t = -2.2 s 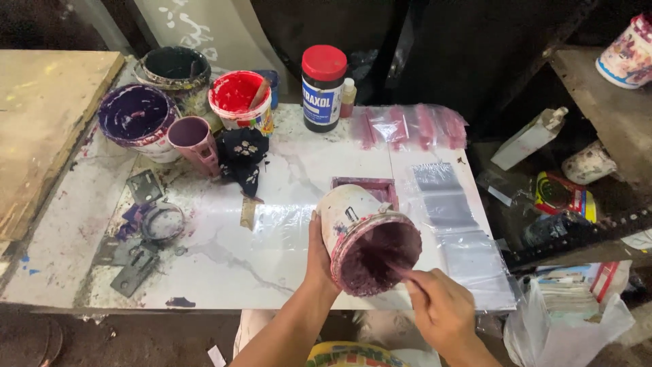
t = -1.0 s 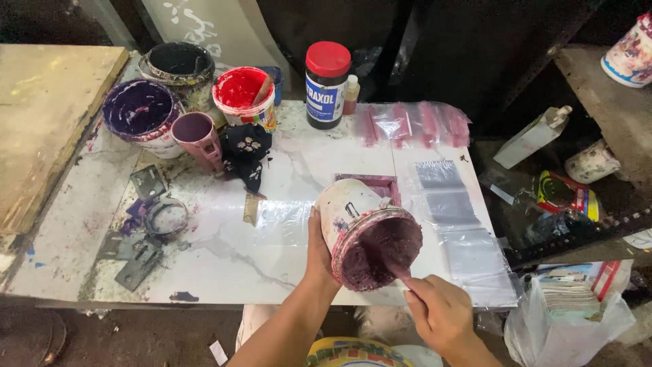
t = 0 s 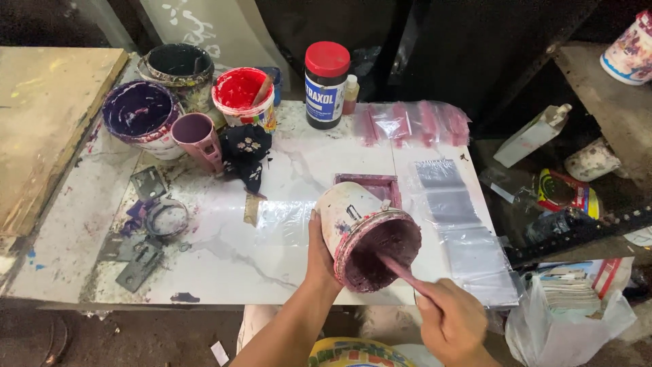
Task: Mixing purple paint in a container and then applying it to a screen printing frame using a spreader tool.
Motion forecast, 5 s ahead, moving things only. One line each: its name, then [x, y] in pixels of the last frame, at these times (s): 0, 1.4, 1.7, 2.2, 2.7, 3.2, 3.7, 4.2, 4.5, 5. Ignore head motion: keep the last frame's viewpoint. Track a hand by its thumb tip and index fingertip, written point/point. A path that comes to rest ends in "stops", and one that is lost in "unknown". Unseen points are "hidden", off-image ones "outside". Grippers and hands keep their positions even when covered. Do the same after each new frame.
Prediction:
white tub of purple paint: [368, 236] [368, 236] [367, 235] [364, 238] [357, 233] [347, 229] stops
paint-coated stirring stick: [403, 273] [399, 277] [409, 266] [412, 271] [398, 266] [403, 266] [396, 263] [372, 277] [390, 259] [395, 267]
left hand: [313, 211]/[344, 204] [314, 210]/[346, 205] [312, 212]/[346, 207] [309, 213]/[342, 207] [301, 210]/[334, 202] [290, 208]/[324, 200] [286, 210]/[319, 200] [288, 211]/[322, 201] stops
right hand: [422, 295]/[411, 281] [425, 292]/[415, 283] [426, 283]/[419, 270] [432, 295]/[425, 280] [421, 287]/[412, 274] [425, 285]/[420, 274] [416, 277]/[409, 265] [392, 299]/[385, 284] [403, 275]/[397, 264] [414, 292]/[407, 278]

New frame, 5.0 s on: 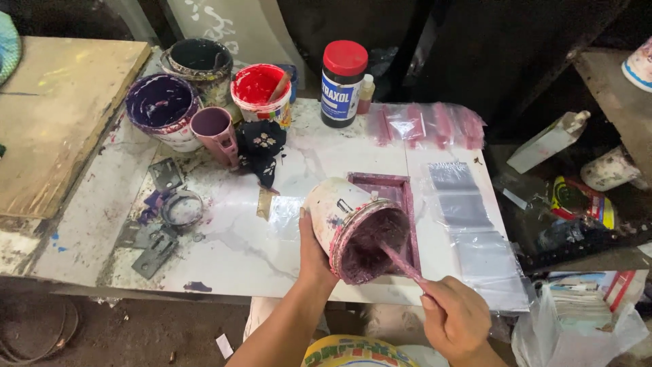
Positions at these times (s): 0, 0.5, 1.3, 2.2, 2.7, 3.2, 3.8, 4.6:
white tub of purple paint: [357, 230] [355, 224] [353, 225] [339, 220] [334, 219] [334, 213] [338, 209] [313, 214]
paint-coated stirring stick: [405, 267] [406, 260] [403, 255] [403, 241] [398, 229] [405, 221] [412, 216] [433, 213]
left hand: [302, 207]/[336, 201] [300, 208]/[334, 199] [299, 205]/[331, 197] [286, 206]/[320, 195] [282, 206]/[316, 194] [284, 201]/[316, 188] [290, 196]/[321, 186] [266, 207]/[290, 194]
right hand: [425, 293]/[418, 279] [421, 284]/[415, 268] [415, 270]/[410, 257] [456, 262]/[445, 257] [450, 241]/[443, 242] [458, 235]/[450, 236] [465, 231]/[457, 232] [483, 232]/[479, 233]

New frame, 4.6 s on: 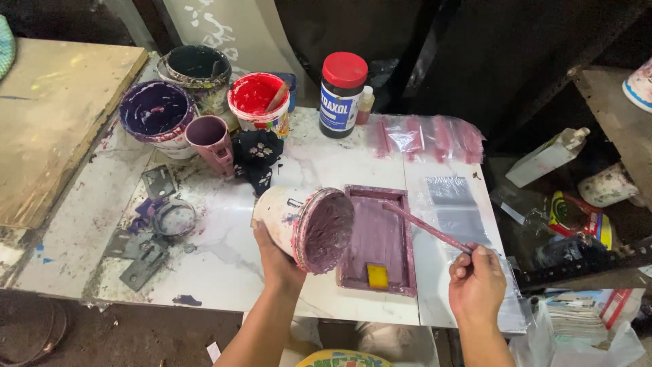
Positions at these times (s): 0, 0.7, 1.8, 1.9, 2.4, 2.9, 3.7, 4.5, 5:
paint-coated stirring stick: [428, 228] [407, 229] [394, 238] [395, 239] [398, 236] [397, 238] [396, 240] [408, 240] [404, 237]
right hand: [478, 249]/[474, 250] [452, 242]/[445, 242] [421, 256]/[416, 247] [421, 256]/[416, 249] [426, 256]/[420, 250] [423, 258]/[417, 249] [422, 259]/[417, 249] [433, 259]/[430, 249] [433, 255]/[430, 248]

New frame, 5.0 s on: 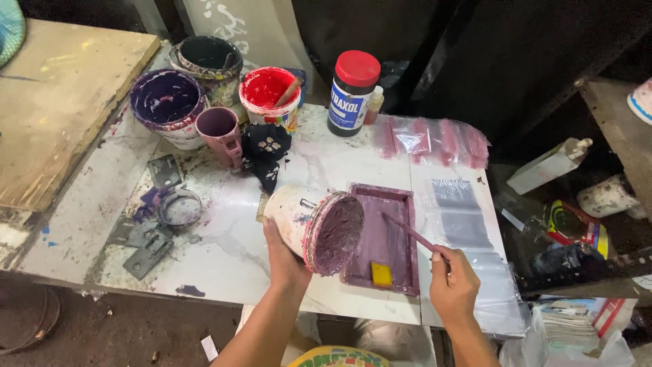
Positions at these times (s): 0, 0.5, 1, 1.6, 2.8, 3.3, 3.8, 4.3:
white tub of purple paint: [315, 228] [316, 226] [325, 229] [324, 237] [331, 151] [326, 133] stops
paint-coated stirring stick: [418, 238] [439, 226] [350, 257] [350, 129] stops
left hand: [264, 220]/[292, 207] [266, 217]/[291, 206] [274, 218]/[305, 202] [273, 217]/[300, 197] [304, 173]/[300, 163] [311, 172]/[298, 159] [291, 240]/[291, 227] [308, 266]/[303, 246]
right hand: [440, 257]/[437, 250] [479, 257]/[476, 252] [368, 275]/[361, 263] [373, 253]/[365, 227] [351, 193]/[349, 170] [346, 149]/[346, 144] [420, 236]/[418, 238] [427, 301]/[428, 293]

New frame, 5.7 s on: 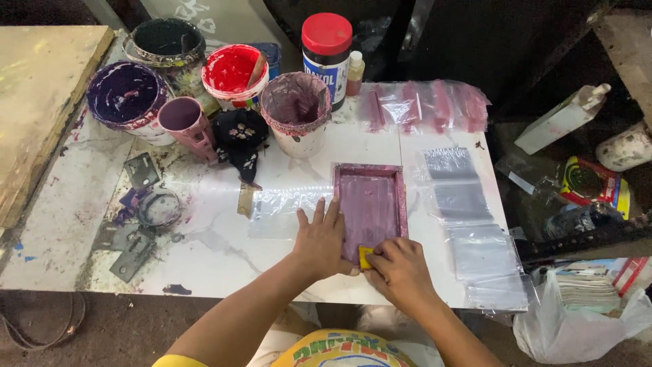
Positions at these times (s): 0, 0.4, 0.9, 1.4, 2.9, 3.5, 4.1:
yellow squeegee: [367, 258] [367, 257] [368, 250] hidden [382, 191] [385, 190] hidden
right hand: [367, 267]/[367, 260] [366, 269]/[367, 260] [371, 254]/[372, 249] [371, 236]/[376, 240] [391, 193]/[393, 193] [385, 192]/[389, 198] [387, 246]/[389, 251]

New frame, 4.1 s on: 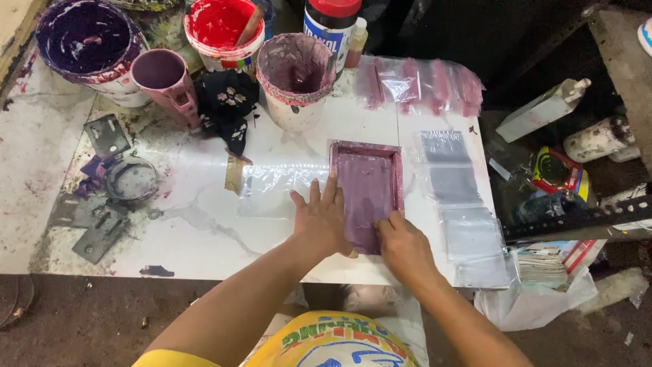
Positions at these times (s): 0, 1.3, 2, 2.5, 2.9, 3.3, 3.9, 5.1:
yellow squeegee: hidden [380, 200] [379, 219] [378, 196] [373, 166] [398, 168] [411, 237] [395, 244]
left hand: [351, 255]/[339, 191] [354, 255]/[339, 192] [353, 254]/[339, 191] [352, 255]/[339, 191] [353, 254]/[339, 190] [352, 253]/[339, 189] [354, 259]/[336, 186] [331, 209]/[314, 192]
right hand: [383, 229]/[384, 233] [382, 205]/[382, 205] [383, 221]/[386, 225] [379, 200]/[380, 198] [379, 171]/[377, 167] [403, 173]/[401, 168] [412, 243]/[407, 230] [399, 253]/[400, 240]

